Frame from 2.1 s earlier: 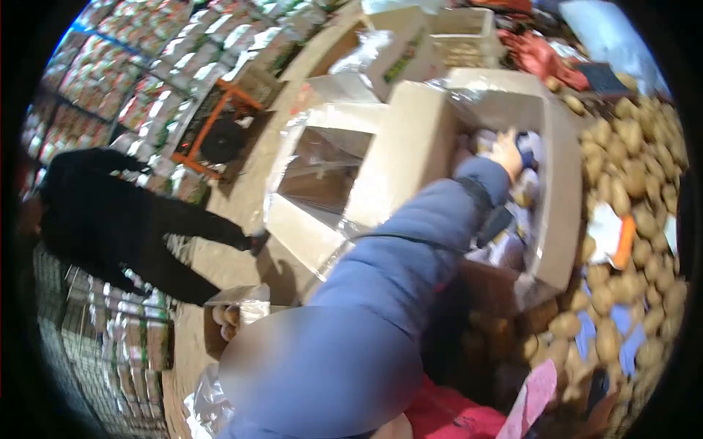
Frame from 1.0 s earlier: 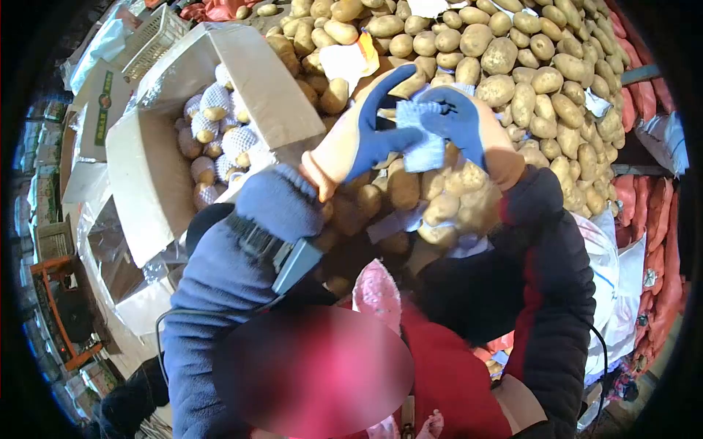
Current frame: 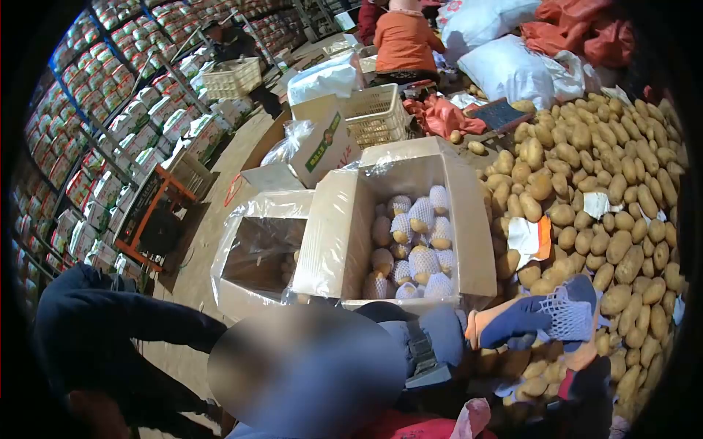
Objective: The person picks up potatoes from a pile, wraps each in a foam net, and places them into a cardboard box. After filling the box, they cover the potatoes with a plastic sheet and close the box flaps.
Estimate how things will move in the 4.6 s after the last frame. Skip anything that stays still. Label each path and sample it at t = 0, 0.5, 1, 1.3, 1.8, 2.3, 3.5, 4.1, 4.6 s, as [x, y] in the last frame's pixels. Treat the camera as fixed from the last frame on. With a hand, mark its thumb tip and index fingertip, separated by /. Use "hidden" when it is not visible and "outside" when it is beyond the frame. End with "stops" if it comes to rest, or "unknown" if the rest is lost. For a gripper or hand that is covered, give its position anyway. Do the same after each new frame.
lavender foam net: [569, 314] [487, 226] [544, 286] [553, 296] [508, 254] [420, 212] stops
potato: hidden hidden [543, 324] [551, 324] [500, 254] [419, 215] stops
lavender foam net: hidden hidden hidden hidden hidden hidden [544, 313] [516, 257] [554, 320]
left hand: [549, 307]/[551, 321] [501, 250]/[511, 233] [543, 313]/[557, 288] [544, 353]/[565, 305] [503, 263]/[504, 233] [417, 241]/[423, 231] [536, 323]/[537, 318] [505, 265]/[518, 260] [542, 357]/[564, 321]
right hand: [571, 295]/[566, 283] [480, 363]/[472, 354] [548, 332]/[545, 312] [584, 316]/[575, 305] [560, 333]/[559, 313] [551, 344]/[551, 332] [555, 335]/[546, 325] [439, 380]/[432, 371] [551, 338]/[554, 332]

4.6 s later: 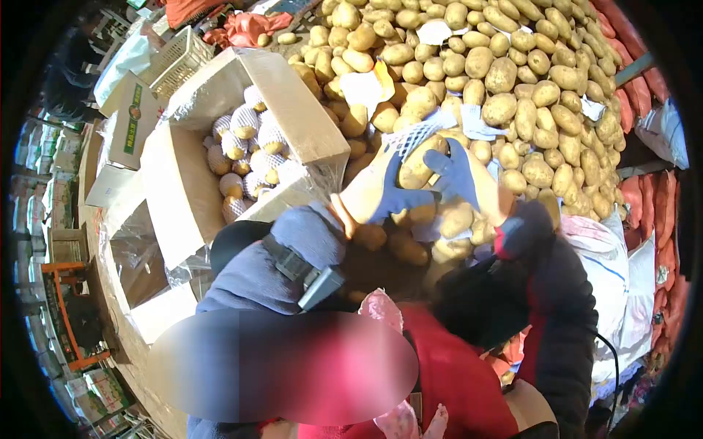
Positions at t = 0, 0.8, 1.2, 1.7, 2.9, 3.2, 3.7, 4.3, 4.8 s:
lavender foam net: [417, 134] [378, 128] [237, 180] [253, 199] hidden hidden hidden hidden hidden
potato: [423, 162] [375, 136] [236, 184] [251, 202] hidden hidden hidden hidden hidden
lavender foam net: hidden hidden [427, 230] [427, 230] [421, 163] [394, 107] [387, 91] [408, 122] [433, 136]
large potato: hidden hidden hidden hidden hidden hidden hidden [430, 145] [444, 164]
left hand: [429, 180]/[431, 131] [366, 136]/[361, 115] [233, 175]/[230, 162] [251, 209]/[245, 188] [403, 169]/[414, 137] [376, 133]/[386, 128] [360, 109]/[355, 97] [433, 183]/[421, 113] [414, 166]/[437, 142]
right hand: [427, 156]/[432, 151] [406, 201]/[400, 179] [449, 187]/[440, 168] [434, 195]/[427, 186] [425, 143]/[424, 124] [415, 155]/[411, 145] [415, 202]/[409, 190] [441, 141]/[428, 113] [459, 144]/[445, 134]

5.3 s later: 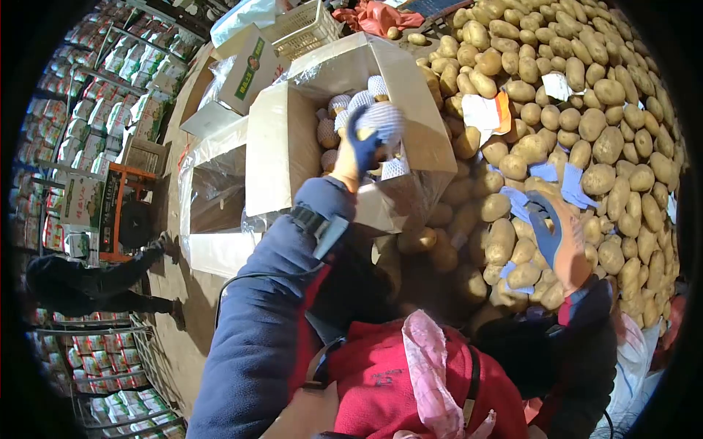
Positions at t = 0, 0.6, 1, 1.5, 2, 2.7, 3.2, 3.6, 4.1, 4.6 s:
lavender foam net: [380, 123] [374, 154] [370, 171] stops
large potato: [379, 125] [372, 153] [368, 167] stops
lavender foam net: hidden hidden [470, 210] [541, 217] [529, 197] [520, 169] [528, 193] [398, 98] hidden hidden
potato: hidden hidden hidden hidden hidden [525, 222] [526, 220] [392, 102] hidden hidden
left hand: [381, 138]/[370, 109] [433, 112]/[443, 106] [457, 118]/[465, 115] [529, 208]/[550, 169] [518, 200]/[524, 202] [522, 203]/[529, 181] [516, 208]/[527, 221] [395, 109]/[389, 93] [329, 132]/[325, 127] [493, 155]/[504, 148]
right hand: [538, 215]/[537, 193] [505, 231]/[499, 225] [474, 207]/[472, 201] [547, 212]/[550, 197] [525, 221]/[522, 219] [526, 228]/[533, 211] [526, 235]/[526, 197] [530, 227]/[531, 208] [560, 226]/[555, 208] [517, 268]/[518, 258]

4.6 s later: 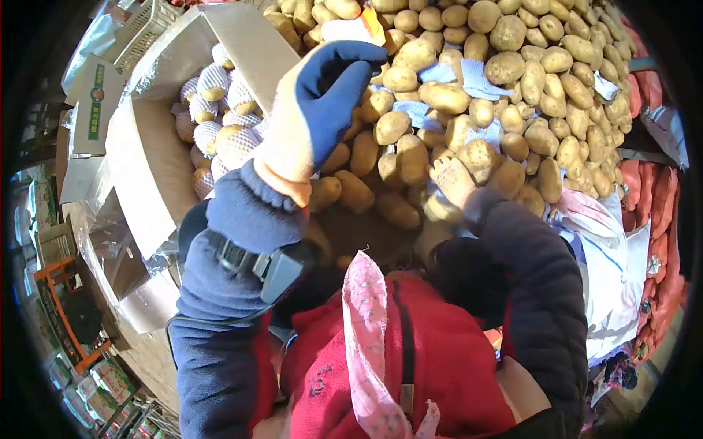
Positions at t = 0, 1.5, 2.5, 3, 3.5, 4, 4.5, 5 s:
lavender foam net: hidden [373, 80] [465, 70] [175, 80] [177, 106] stops
potato: hidden hidden [431, 107] [173, 86] [177, 107] stops
lavender foam net: hidden hidden hidden hidden hidden [462, 97] [424, 95] [460, 115]
left hand: [364, 70]/[377, 57] [389, 86]/[391, 69] [410, 130]/[414, 83] [181, 83]/[154, 78] [176, 90]/[178, 83] [352, 57]/[361, 43] [422, 104]/[414, 43] [435, 124]/[432, 63]
right hand: [442, 181]/[438, 170] [482, 110]/[485, 103] [462, 107]/[459, 76] [439, 143]/[428, 123] [467, 122]/[453, 107] [480, 102]/[472, 82] [429, 91]/[428, 55] [468, 99]/[465, 80]

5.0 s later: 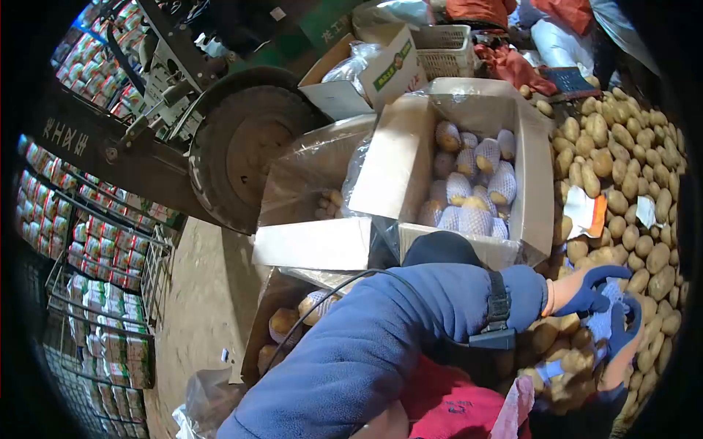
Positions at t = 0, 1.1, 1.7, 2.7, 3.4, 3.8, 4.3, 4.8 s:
lavender foam net: [607, 318] [589, 290] [586, 284] hidden [606, 278] stops
plastic-lined cardboard box of small potatoes: [316, 198] [279, 236] [261, 248] [272, 231] [282, 235] [256, 246] [256, 246] [265, 225]
cardboard box of large netted potatoes: [291, 324] [291, 324] [291, 324] [291, 324] [291, 324] [291, 324] [287, 368] [320, 344]
left hand: [599, 312]/[621, 277] [325, 263]/[320, 244] [316, 261]/[301, 246] [238, 291]/[232, 287] [261, 330]/[249, 326] [288, 370]/[288, 363] [318, 404]/[323, 398] [295, 261]/[278, 238]
right hand: [618, 311]/[625, 298] [594, 282]/[595, 270] [574, 277]/[573, 279] [373, 227]/[367, 216] [377, 299]/[357, 291] [354, 306]/[340, 302] [368, 336]/[372, 333] [375, 363]/[378, 362]

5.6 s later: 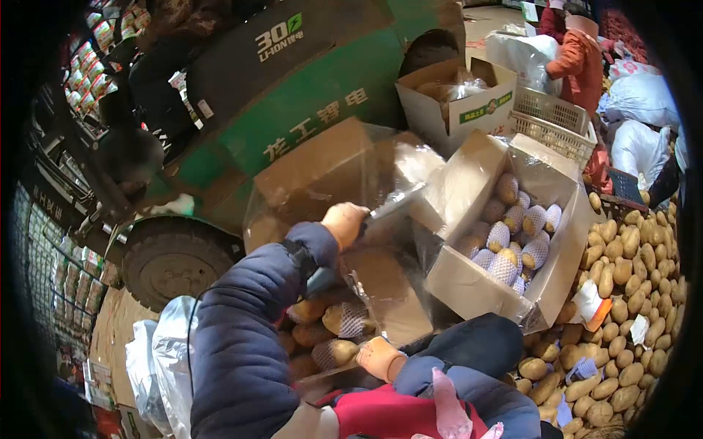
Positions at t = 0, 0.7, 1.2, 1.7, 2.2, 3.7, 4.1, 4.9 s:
plastic-lined cardboard box of small potatoes: [335, 192] [340, 200] [358, 212] [351, 218] [344, 220] [340, 226] [345, 223] [346, 218]
cardboard box of large netted potatoes: [351, 324] [343, 318] [351, 320] [344, 316] [337, 324] [328, 331] [337, 323] [338, 321]
left hand: [357, 226]/[365, 221] [288, 180]/[291, 177] [280, 194]/[277, 191] [287, 216]/[292, 201] [297, 223]/[302, 207] [299, 224]/[298, 208] [300, 227]/[299, 209] [299, 230]/[299, 211]

